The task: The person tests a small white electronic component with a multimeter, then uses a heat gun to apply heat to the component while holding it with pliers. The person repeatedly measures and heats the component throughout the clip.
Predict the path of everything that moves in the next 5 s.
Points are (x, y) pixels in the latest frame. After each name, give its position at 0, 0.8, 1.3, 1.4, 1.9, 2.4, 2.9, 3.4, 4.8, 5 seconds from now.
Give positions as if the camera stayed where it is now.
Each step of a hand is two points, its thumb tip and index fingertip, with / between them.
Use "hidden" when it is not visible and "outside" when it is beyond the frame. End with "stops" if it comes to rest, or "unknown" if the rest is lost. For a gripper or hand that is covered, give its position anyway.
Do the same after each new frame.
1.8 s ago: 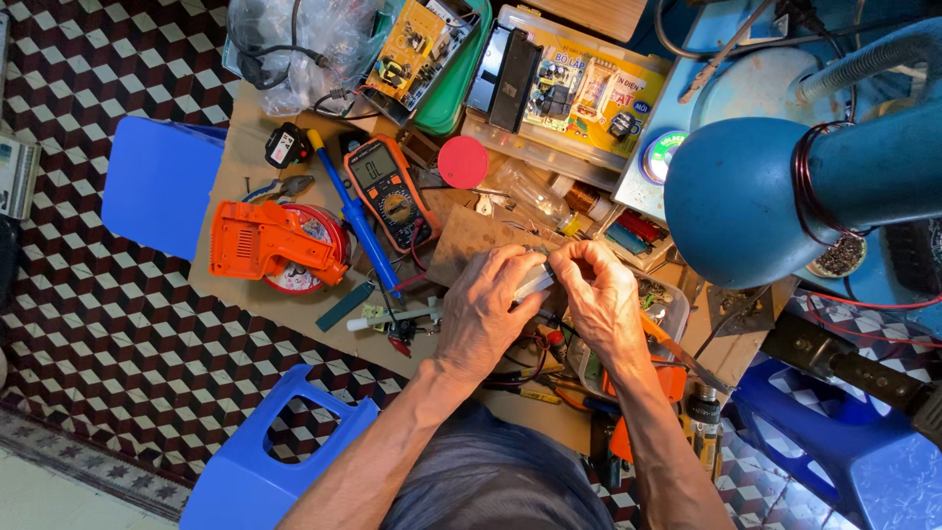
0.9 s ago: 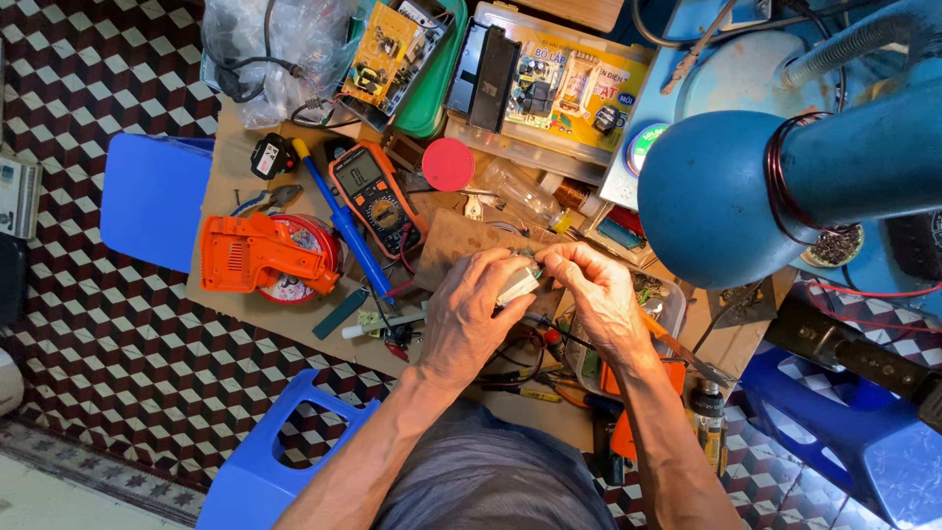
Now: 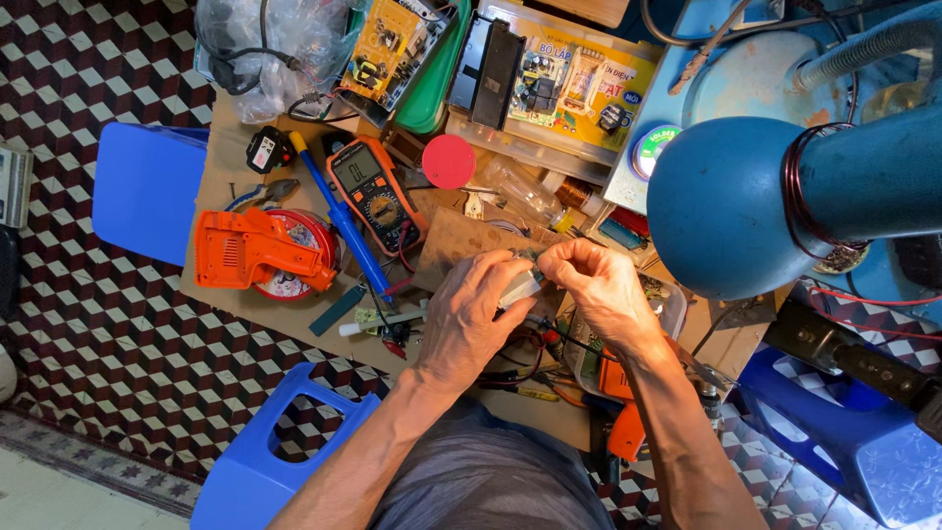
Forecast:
left hand: (529, 304)/(523, 264) (522, 266)/(512, 255) (524, 266)/(510, 252) (524, 266)/(510, 252) (524, 266)/(508, 252) (521, 267)/(508, 253) (522, 266)/(508, 253) (523, 268)/(509, 254) (525, 259)/(513, 246) (526, 266)/(518, 248)
right hand: (547, 262)/(542, 264) (551, 261)/(545, 269) (551, 265)/(544, 267) (550, 264)/(543, 268) (549, 267)/(545, 270) (550, 262)/(541, 267) (543, 264)/(541, 271) (539, 269)/(548, 266) (565, 255)/(552, 263) (597, 272)/(581, 278)

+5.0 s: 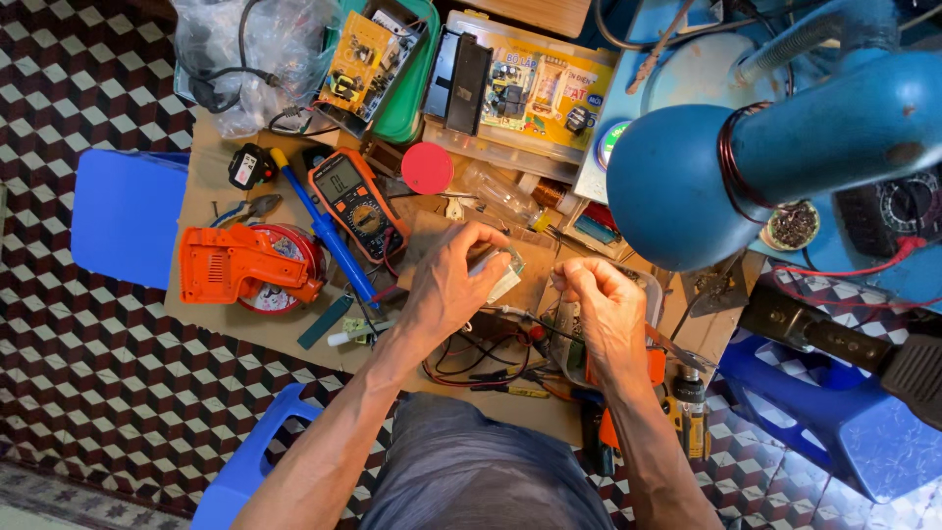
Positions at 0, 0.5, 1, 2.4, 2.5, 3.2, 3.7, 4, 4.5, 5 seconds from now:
small white transformer with wires: (500, 275) (502, 274) (499, 276) (511, 258) stops
red-handled needle-nose pliers: hidden hidden hidden hidden hidden hidden hidden hidden (687, 282) (788, 322)
left hand: (504, 261)/(497, 245) (509, 264)/(505, 239) (511, 292)/(512, 253) (519, 275)/(528, 235) (518, 276)/(527, 232) (458, 316)/(447, 331) (572, 401)/(552, 392) (560, 384)/(557, 383) (573, 384)/(564, 380) (627, 403)/(610, 394)
right hand: (572, 263)/(558, 271) (542, 267)/(546, 252) (651, 373)/(632, 391) (544, 407)/(556, 379) (546, 405)/(557, 384) (602, 392)/(628, 389) (726, 339)/(720, 333) (669, 295)/(665, 296) (679, 303)/(685, 314) (760, 346)/(775, 346)

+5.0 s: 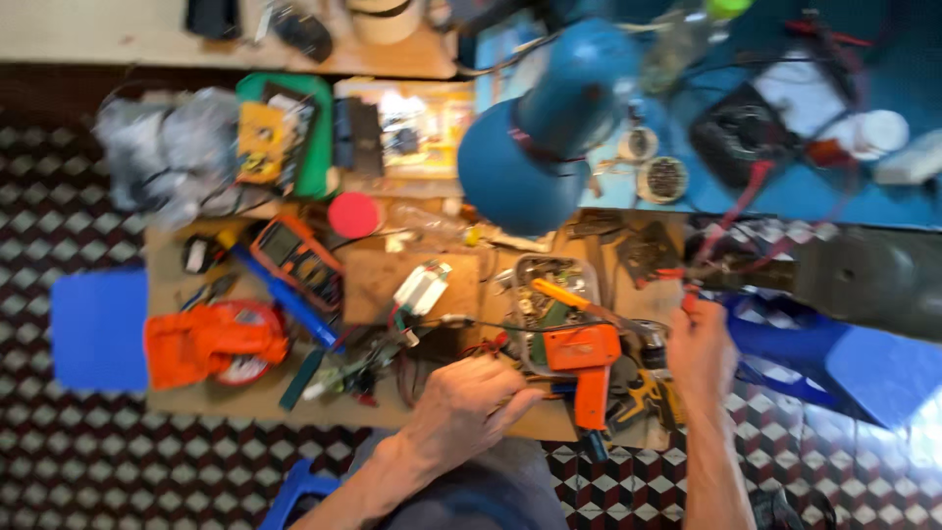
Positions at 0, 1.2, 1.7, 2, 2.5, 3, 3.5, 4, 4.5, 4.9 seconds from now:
small white transformer with wires: (421, 290) (421, 290) (412, 309) stops
red-handled needle-nose pliers: (687, 280) (501, 319) (503, 293) (498, 304) (494, 312) stops
left hand: (529, 397)/(514, 393) (484, 361)/(488, 376) (431, 321)/(393, 280) (429, 322)/(400, 281) (419, 327)/(404, 283) stops
right hand: (671, 308)/(686, 304) (511, 336)/(493, 332) (505, 305)/(526, 322) (501, 314)/(511, 336) (498, 325)/(516, 353) (495, 324)/(518, 350) stops

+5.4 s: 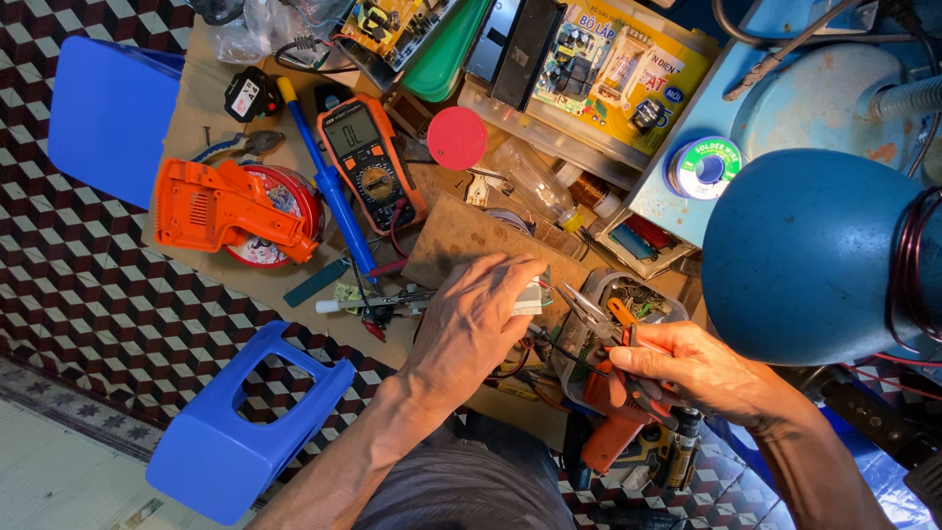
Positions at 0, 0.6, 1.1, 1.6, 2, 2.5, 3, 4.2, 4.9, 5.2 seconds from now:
small white transformer with wires: (527, 296) (526, 297) (525, 297) (526, 298) (527, 299) (528, 299) (546, 304) (522, 283) stops
red-handled needle-nose pliers: (611, 334) (605, 333) (604, 332) (605, 333) (606, 335) (640, 420) (661, 501) (725, 366) (725, 366) hidden
orange soldering gun: (618, 400) (618, 400) (618, 400) (618, 400) (618, 400) (618, 400) (618, 400) (634, 392) outside (871, 498)
left hand: (523, 315)/(535, 262) (522, 316)/(535, 264) (521, 316)/(534, 265) (522, 317)/(535, 265) (523, 317)/(536, 266) (528, 315)/(542, 261) (550, 330)/(586, 275) (492, 433)/(506, 386) (504, 384)/(523, 360) (510, 356)/(526, 329)
right hand: (615, 357)/(620, 393) (614, 357)/(623, 392) (613, 355)/(621, 389) (613, 356)/(629, 394) (609, 356)/(627, 395) (637, 432)/(627, 452) (666, 489)/(632, 483) (596, 408)/(646, 406) (701, 512)/(719, 475) (790, 412)/(769, 411)

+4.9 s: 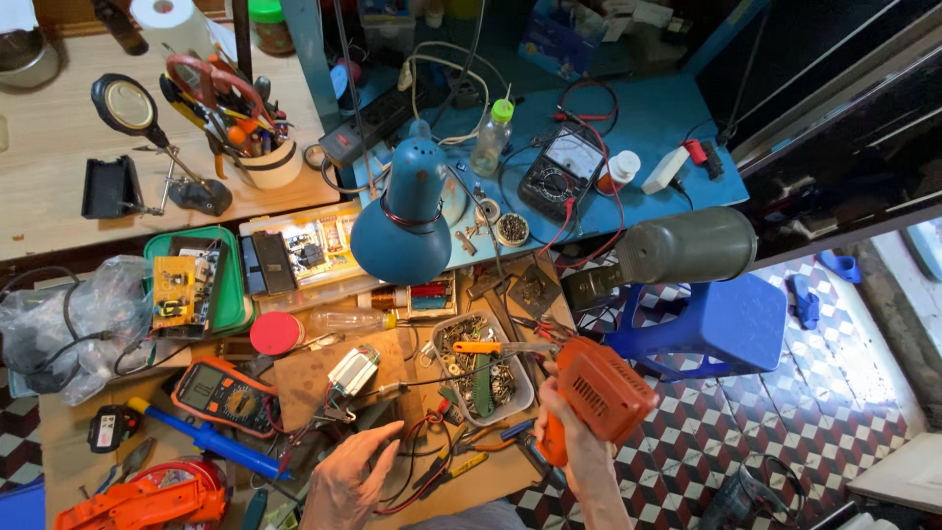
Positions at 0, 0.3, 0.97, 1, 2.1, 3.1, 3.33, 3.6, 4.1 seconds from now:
orange soldering gun: (599, 390) (574, 307) (555, 286) (555, 286) (567, 275) (566, 275) (564, 276) (563, 275) (572, 273)
left hand: (395, 444)/(395, 419) (373, 418)/(366, 393) (357, 387)/(321, 354) (357, 386)/(322, 353) (353, 376)/(328, 347) (354, 376)/(328, 346) (354, 375)/(327, 347) (352, 376)/(326, 348) (364, 370)/(338, 346)
right hand: (553, 398)/(553, 374) (530, 309)/(534, 319) (525, 298)/(536, 288) (524, 298)/(536, 287) (529, 283)/(538, 283) (528, 283)/(530, 297) (527, 283)/(529, 294) (523, 283)/(528, 289) (537, 281)/(553, 271)

